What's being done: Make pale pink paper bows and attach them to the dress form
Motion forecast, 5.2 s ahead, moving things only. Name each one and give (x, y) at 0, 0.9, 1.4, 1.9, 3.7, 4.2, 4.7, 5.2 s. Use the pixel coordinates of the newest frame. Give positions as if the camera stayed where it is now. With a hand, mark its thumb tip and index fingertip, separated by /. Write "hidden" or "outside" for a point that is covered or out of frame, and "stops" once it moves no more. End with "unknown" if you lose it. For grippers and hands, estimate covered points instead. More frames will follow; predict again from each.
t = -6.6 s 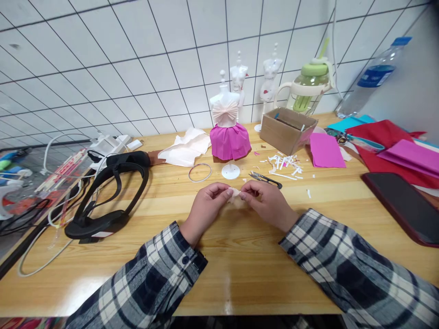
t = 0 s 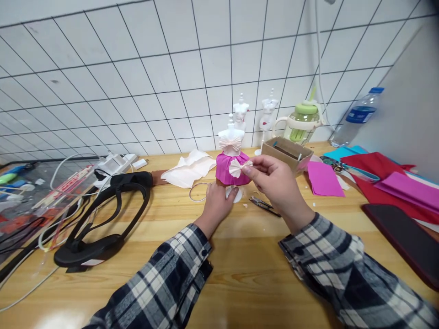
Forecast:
white dress form with magenta skirt: (232, 159) (241, 172) (241, 175) (241, 175) (242, 177) stops
left hand: (237, 189)/(234, 179) (243, 201)/(245, 197) (241, 203)/(241, 202) (243, 203)/(243, 200) (242, 202)/(243, 196) (242, 204)/(242, 199) unknown
right hand: (243, 169)/(246, 168) (244, 168)/(249, 167) (247, 170)/(253, 173) (259, 166)/(265, 162) (242, 187)/(238, 183) (243, 181)/(239, 181) (246, 191)/(241, 183) (269, 176)/(260, 172)

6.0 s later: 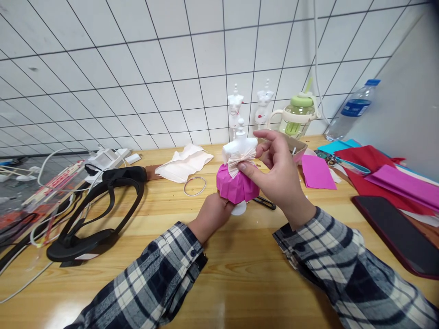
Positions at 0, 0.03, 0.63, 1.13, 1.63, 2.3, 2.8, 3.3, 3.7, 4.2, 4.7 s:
small pale pink paper bow: (236, 167) (236, 166) (236, 168) (218, 155) hidden hidden hidden hidden hidden hidden hidden
white dress form with magenta skirt: (239, 172) (239, 171) (240, 174) (222, 163) (224, 157) (224, 179) (227, 171) (216, 177) (227, 163) (228, 155) (228, 155)
left hand: (236, 200)/(239, 193) (236, 200)/(239, 194) (234, 201)/(237, 198) (229, 194)/(231, 197) (230, 194)/(228, 197) (234, 201)/(230, 190) (232, 198)/(228, 194) (230, 193)/(225, 180) (230, 193)/(228, 191) (175, 189)/(175, 177) (176, 187)/(176, 186)
right hand: (241, 164)/(253, 135) (241, 165)/(253, 135) (243, 160)/(255, 128) (259, 185)/(260, 176) (242, 201)/(239, 196) (242, 205)/(238, 204) (242, 208)/(236, 202) (243, 209)/(234, 206) (242, 207)/(233, 204) (242, 206)/(233, 195) (242, 202)/(236, 191)

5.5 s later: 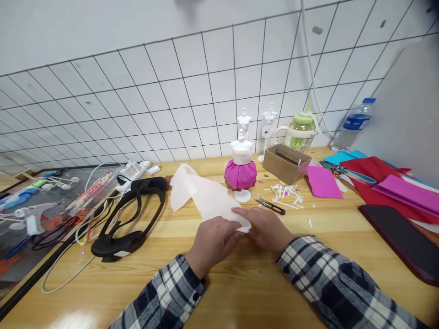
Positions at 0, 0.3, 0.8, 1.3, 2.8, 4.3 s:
long pale pink paper sheet: (207, 198) (214, 203) (210, 230) (220, 234) stops
left hand: (244, 235)/(242, 229) (211, 214)/(214, 258) (206, 207)/(211, 202) (223, 231)/(229, 219) (225, 231)/(227, 216) (225, 229)/(226, 214)
right hand: (248, 228)/(234, 212) (256, 213)/(249, 213) (270, 215)/(256, 202) (271, 205)/(277, 207) (282, 198)/(270, 191) (274, 203)/(269, 196)

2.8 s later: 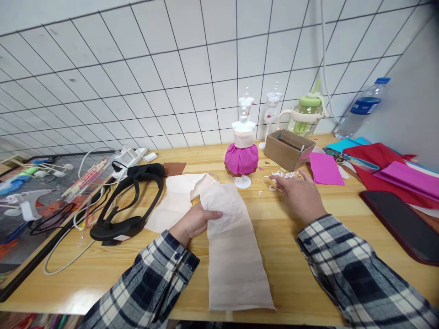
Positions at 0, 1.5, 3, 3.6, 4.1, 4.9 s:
long pale pink paper sheet: (221, 219) (220, 220) (221, 219) (219, 220) (223, 231) (221, 218)
black thread snips: (276, 188) (274, 187) (276, 188) (260, 203) (252, 213) (259, 204)
left hand: (223, 216)/(225, 202) (224, 214)/(224, 200) (225, 214)/(225, 202) (228, 206)/(225, 190) (240, 215)/(239, 212) (217, 197)/(219, 199)
right hand: (281, 184)/(270, 178) (273, 189)/(268, 183) (272, 188)/(271, 177) (255, 203)/(258, 199) (247, 215)/(248, 209) (258, 206)/(254, 195)

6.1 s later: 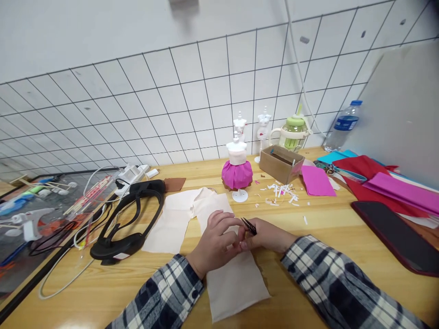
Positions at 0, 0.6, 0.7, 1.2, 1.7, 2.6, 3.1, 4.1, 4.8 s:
long pale pink paper sheet: (207, 212) (216, 227) (217, 228) (231, 226) (227, 233) (225, 224) stops
black thread snips: (249, 227) (279, 195) (283, 193) (258, 207) (252, 212) (259, 219) (258, 222) stops
left hand: (243, 243)/(237, 246) (205, 209)/(196, 224) (205, 214)/(192, 229) (223, 231)/(219, 224) (225, 223)/(231, 212) (228, 231)/(232, 215) (230, 236)/(234, 220) (228, 234)/(231, 220) (227, 233)/(230, 217)
right hand: (239, 249)/(241, 243) (275, 195)/(274, 195) (279, 194)/(278, 192) (257, 212)/(257, 208) (244, 221)/(248, 217) (257, 208)/(265, 224) (259, 211)/(267, 225) (255, 212)/(261, 224) (255, 210)/(261, 223)

